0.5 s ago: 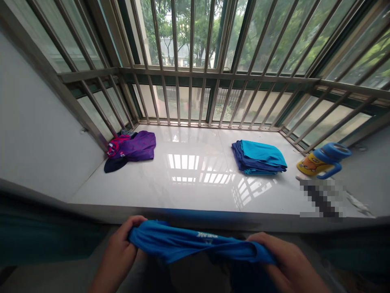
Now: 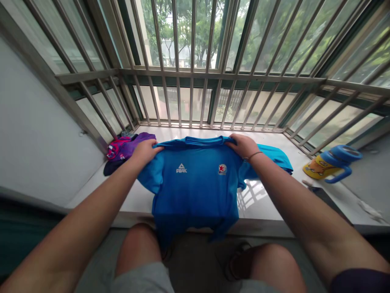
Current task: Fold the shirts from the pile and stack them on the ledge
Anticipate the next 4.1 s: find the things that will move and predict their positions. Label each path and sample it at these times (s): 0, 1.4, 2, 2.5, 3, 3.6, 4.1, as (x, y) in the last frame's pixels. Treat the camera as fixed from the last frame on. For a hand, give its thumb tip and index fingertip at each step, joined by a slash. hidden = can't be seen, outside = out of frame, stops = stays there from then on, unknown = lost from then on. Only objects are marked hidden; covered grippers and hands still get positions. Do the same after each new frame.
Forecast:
bright blue T-shirt with white logos: (196, 183) (193, 193) (191, 194) (193, 192) (198, 193) (192, 190) (187, 191)
left hand: (163, 150)/(158, 150) (157, 181)/(152, 176) (156, 183)/(152, 177) (155, 179)/(151, 181) (175, 160)/(171, 160) (173, 160)/(173, 156) (220, 177)/(218, 169)
right hand: (228, 145)/(230, 142) (222, 191)/(222, 180) (221, 191)/(222, 180) (223, 189)/(222, 182) (225, 163)/(225, 160) (227, 166)/(228, 166) (238, 171)/(239, 175)

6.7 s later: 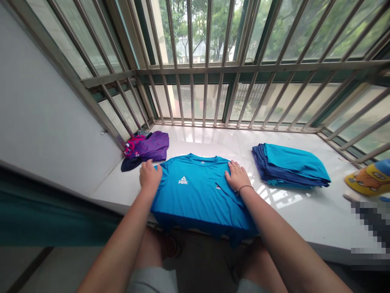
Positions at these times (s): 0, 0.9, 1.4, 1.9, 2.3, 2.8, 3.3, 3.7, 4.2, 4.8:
bright blue T-shirt with white logos: (200, 194) (203, 193) (202, 193) (206, 188) (207, 198) (205, 201) (208, 189) (209, 197) (209, 199) (213, 178)
left hand: (161, 166)/(157, 164) (184, 161)/(183, 163) (188, 158)/(186, 157) (192, 142)/(192, 141) (179, 190)/(181, 186) (183, 175)/(184, 170) (185, 145)/(184, 146) (171, 183)/(175, 185) (181, 168)/(182, 163) (182, 154)/(182, 154)
right hand: (226, 171)/(228, 162) (226, 171)/(228, 163) (225, 165)/(228, 161) (235, 148)/(235, 148) (244, 205)/(243, 204) (235, 183)/(235, 178) (239, 147)/(239, 146) (250, 195)/(248, 197) (241, 178)/(239, 170) (251, 160)/(249, 159)

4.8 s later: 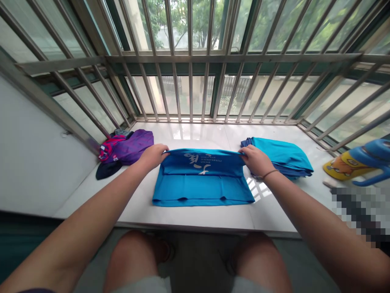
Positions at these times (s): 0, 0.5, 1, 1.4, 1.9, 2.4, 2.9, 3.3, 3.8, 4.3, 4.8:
bright blue T-shirt with white logos: (202, 177) (205, 197) (203, 196) (204, 196) (204, 186) (205, 188) (196, 186) (181, 185) (181, 184) (178, 185) (183, 186)
left hand: (168, 155)/(168, 155) (158, 210)/(159, 208) (169, 182)/(168, 173) (168, 184)/(165, 179) (165, 174)/(166, 167) (158, 201)/(165, 195) (215, 231)/(211, 200) (215, 236)/(210, 203) (214, 240)/(210, 209) (209, 238)/(213, 214) (175, 199)/(172, 184)
right hand: (241, 156)/(238, 155) (252, 201)/(254, 203) (240, 184)/(249, 185) (242, 184)/(248, 184) (244, 178)/(243, 176) (257, 198)/(247, 192) (240, 176)/(229, 168) (167, 183)/(164, 186) (158, 199)/(151, 198) (165, 214)/(167, 215) (194, 180)/(205, 171)

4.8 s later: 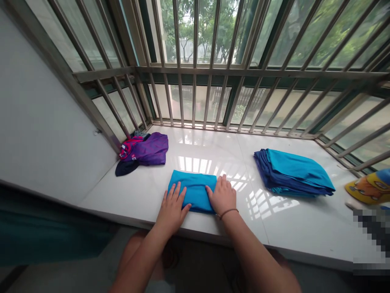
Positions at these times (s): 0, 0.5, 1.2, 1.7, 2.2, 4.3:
bright blue T-shirt with white logos: (195, 191) (196, 194) (235, 227) (291, 164) (301, 171) (301, 171)
purple T-shirt with pink striped sleeve: (146, 149) (146, 149) (146, 149) (146, 149) (146, 149) outside
left hand: (187, 203)/(185, 188) (178, 202)/(176, 199) (222, 235)/(222, 240) (270, 161)/(268, 162) (272, 199)/(271, 202) outside
right hand: (207, 186)/(218, 178) (216, 195)/(217, 200) (264, 233)/(265, 236) (327, 166)/(329, 166) (329, 201)/(334, 201) outside

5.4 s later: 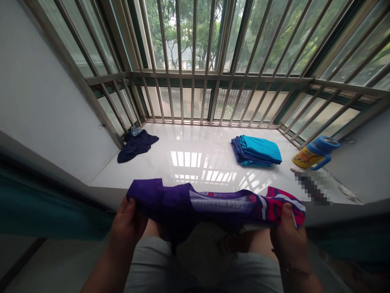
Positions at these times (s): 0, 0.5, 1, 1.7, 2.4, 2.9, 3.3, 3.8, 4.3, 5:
purple T-shirt with pink striped sleeve: (210, 210) (199, 192) (193, 183) (192, 171) (189, 173) (191, 171) (189, 170) stops

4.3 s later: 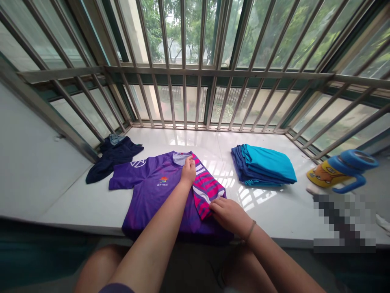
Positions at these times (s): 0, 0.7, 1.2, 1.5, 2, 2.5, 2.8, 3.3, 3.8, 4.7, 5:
purple T-shirt with pink striped sleeve: (172, 197) (173, 195) (180, 197) (176, 198) (175, 201) (183, 201) (180, 203) (180, 205) (176, 203) (179, 198) (183, 197)
left hand: (192, 162)/(193, 156) (203, 167)/(200, 159) (175, 156)/(174, 152) (127, 173)/(118, 175) (127, 169)/(123, 171) (150, 217)/(156, 212) (130, 201)/(137, 194) (141, 194)/(141, 196) (135, 192)/(140, 187) (147, 188)/(151, 183) (152, 190)/(154, 184)
right hand: (215, 211)/(211, 212) (220, 193)/(216, 187) (221, 193)/(217, 187) (221, 193)/(217, 187) (222, 192)/(217, 187) (222, 193)/(218, 188) (212, 183)/(209, 180) (178, 157)/(183, 157) (175, 149)/(177, 150) (219, 180)/(223, 180) (226, 185)/(229, 190)

